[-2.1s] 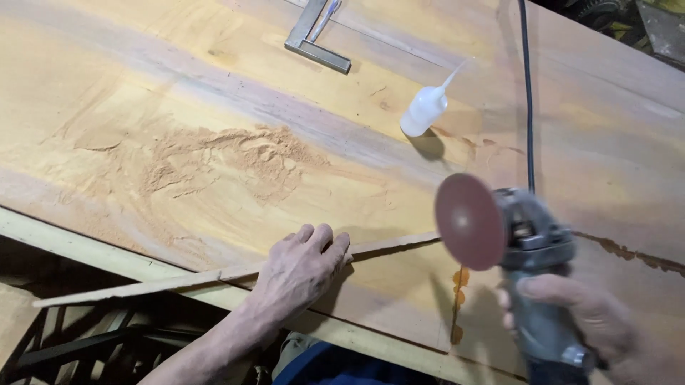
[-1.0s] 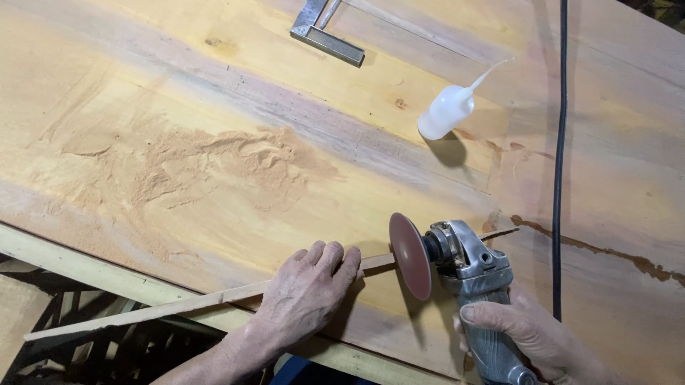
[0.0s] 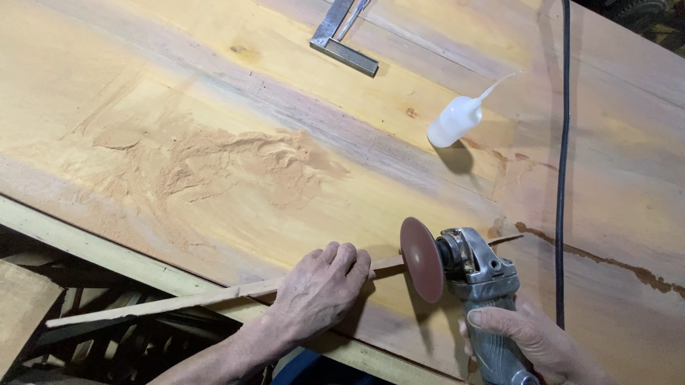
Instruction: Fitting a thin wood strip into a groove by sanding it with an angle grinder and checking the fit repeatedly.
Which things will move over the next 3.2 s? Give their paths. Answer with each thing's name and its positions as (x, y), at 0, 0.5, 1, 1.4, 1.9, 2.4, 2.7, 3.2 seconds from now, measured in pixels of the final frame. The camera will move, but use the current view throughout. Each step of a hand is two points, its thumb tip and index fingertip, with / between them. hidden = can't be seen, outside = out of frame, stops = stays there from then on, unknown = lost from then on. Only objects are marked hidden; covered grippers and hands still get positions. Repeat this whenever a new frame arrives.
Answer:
angle grinder with sanding disc: (485, 292) (485, 296) (505, 292) (492, 293) (484, 291) (483, 291) (481, 291) (562, 285)
long thin wood strip: (265, 288) (265, 288) (264, 291) (268, 287) (267, 284) (267, 283) (266, 284) (253, 279)
left hand: (366, 268)/(357, 260) (369, 269)/(357, 264) (344, 265)/(358, 256) (374, 267)/(355, 254) (375, 267)/(359, 250) (375, 266)/(361, 250) (375, 268)/(363, 247) (345, 262)/(378, 241)
right hand: (467, 314)/(460, 298) (468, 318)/(465, 296) (496, 317)/(478, 290) (477, 317)/(471, 290) (469, 312)/(464, 295) (468, 313)/(458, 290) (467, 314)/(461, 292) (552, 301)/(523, 270)

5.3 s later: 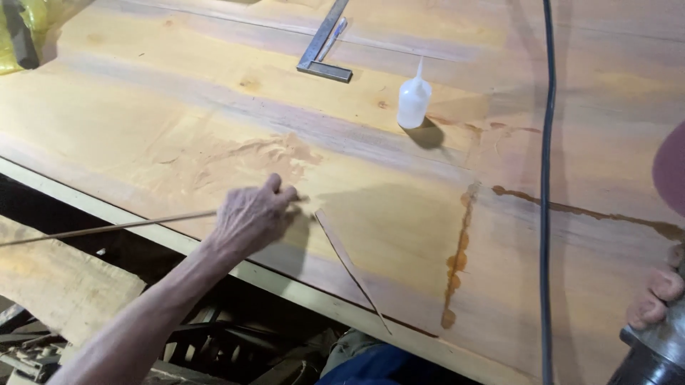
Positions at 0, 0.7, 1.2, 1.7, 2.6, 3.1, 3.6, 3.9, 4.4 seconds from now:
angle grinder with sanding disc: hidden hidden outside outside outside outside (658, 247) (594, 241) (534, 222)
long thin wood strip: (144, 222) (295, 240) (466, 260) (366, 273) (337, 235) (347, 234) (355, 207) (355, 206) (331, 208)
left hand: (292, 217)/(293, 200) outside (636, 295)/(642, 278) (623, 291)/(652, 277) (513, 249)/(515, 242) (338, 240)/(346, 220) (320, 209)/(329, 204) (317, 210)/(335, 207) (292, 211)/(307, 207)

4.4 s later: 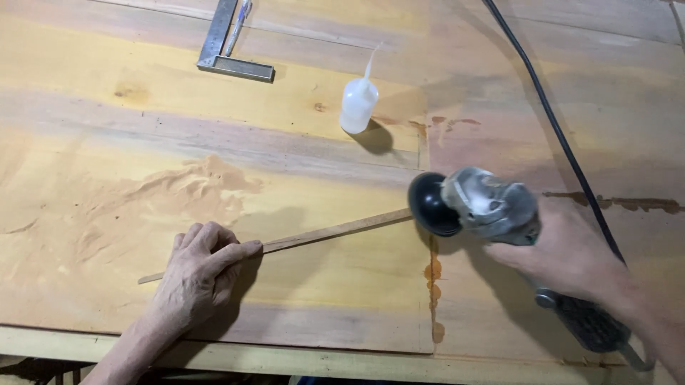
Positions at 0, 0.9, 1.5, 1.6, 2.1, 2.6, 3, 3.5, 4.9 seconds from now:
angle grinder with sanding disc: (508, 222) (471, 226) (434, 220) (424, 221) (441, 221) (481, 215) (474, 216) (465, 217) (396, 242)
long thin wood strip: (289, 242) (278, 245) stops
left hand: (241, 257)/(260, 249) (249, 255)/(261, 250) (249, 254)/(260, 252) (243, 256)/(260, 251) (251, 255)/(259, 250) (252, 255)/(260, 251) (251, 255)/(260, 248) (244, 254)/(260, 249) (233, 257)/(226, 262)
right hand: (487, 250)/(496, 223) (463, 255)/(479, 229) (429, 254)/(447, 217) (420, 256)/(436, 223) (438, 257)/(448, 229) (469, 244)/(483, 235) (467, 245)/(488, 238) (456, 250)/(481, 221) (400, 284)/(410, 224)

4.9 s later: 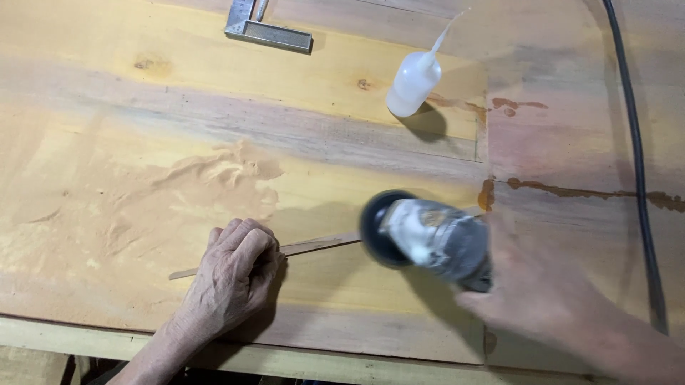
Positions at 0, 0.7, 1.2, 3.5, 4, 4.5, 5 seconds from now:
angle grinder with sanding disc: (449, 246) (552, 225) (445, 231) hidden hidden hidden (634, 227)
long thin wood strip: (316, 245) (326, 243) (311, 245) (364, 350) (365, 358) (354, 362) (319, 252)
left hand: (272, 258)/(265, 266) (278, 256)/(272, 266) (271, 256)/(268, 261) (333, 349)/(358, 331) (340, 350)/(364, 337) (353, 362)/(331, 355) (299, 273)/(312, 242)
right hand: (454, 295)/(466, 226) (541, 265)/(560, 236) (453, 273)/(469, 224) unknown

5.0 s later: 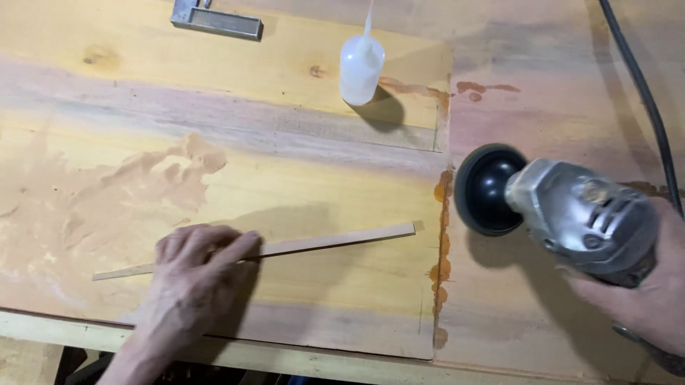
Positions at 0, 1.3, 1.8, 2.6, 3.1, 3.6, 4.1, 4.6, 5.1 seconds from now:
angle grinder with sanding disc: (589, 222) (476, 214) (475, 210) (437, 211) (387, 210) (317, 217) (318, 225) (421, 218) (535, 210)
long thin wood strip: (265, 249) (245, 234) (246, 233) (241, 235) (237, 235) (215, 238) (215, 238) (231, 235) (252, 233)
left hand: (245, 270)/(256, 240) (194, 247)/(205, 241) (180, 246)/(206, 240) (194, 246)/(201, 245) (180, 243)/(187, 247) (164, 254)/(164, 251) (167, 251)/(167, 256) (177, 247)/(191, 252) (180, 248)/(195, 248)
right hand: (566, 275)/(618, 209) (474, 259)/(498, 199) (474, 254)/(504, 205) (433, 250)/(456, 186) (399, 254)/(413, 186) (336, 258)/(352, 205) (335, 273)/(350, 198) (430, 269)/(452, 212) (514, 255)/(560, 202)

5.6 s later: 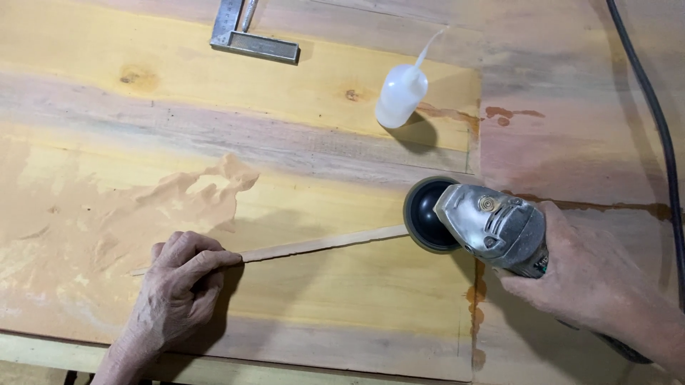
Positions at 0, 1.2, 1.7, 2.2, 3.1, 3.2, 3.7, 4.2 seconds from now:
angle grinder with sanding disc: (501, 233) (324, 240) (549, 233) (651, 230) (586, 260) (558, 262) (505, 258) (441, 248)
long thin wood strip: (291, 249) (236, 257) (291, 246) (299, 245) (302, 255) (300, 256) (291, 259) (277, 261)
left hand: (223, 266)/(241, 263) (194, 272)/(203, 268) (215, 267)/(220, 265) (332, 245)/(337, 243) (276, 275)/(281, 252) (255, 270)/(273, 259) (274, 268)/(277, 263) (255, 264)/(249, 258)
right hand: (507, 279)/(527, 218) (349, 282)/(359, 218) (543, 278)/(589, 223) (615, 276)/(670, 212) (584, 316)/(610, 247) (562, 324)/(582, 244) (521, 304)/(516, 232) (455, 281)/(489, 256)

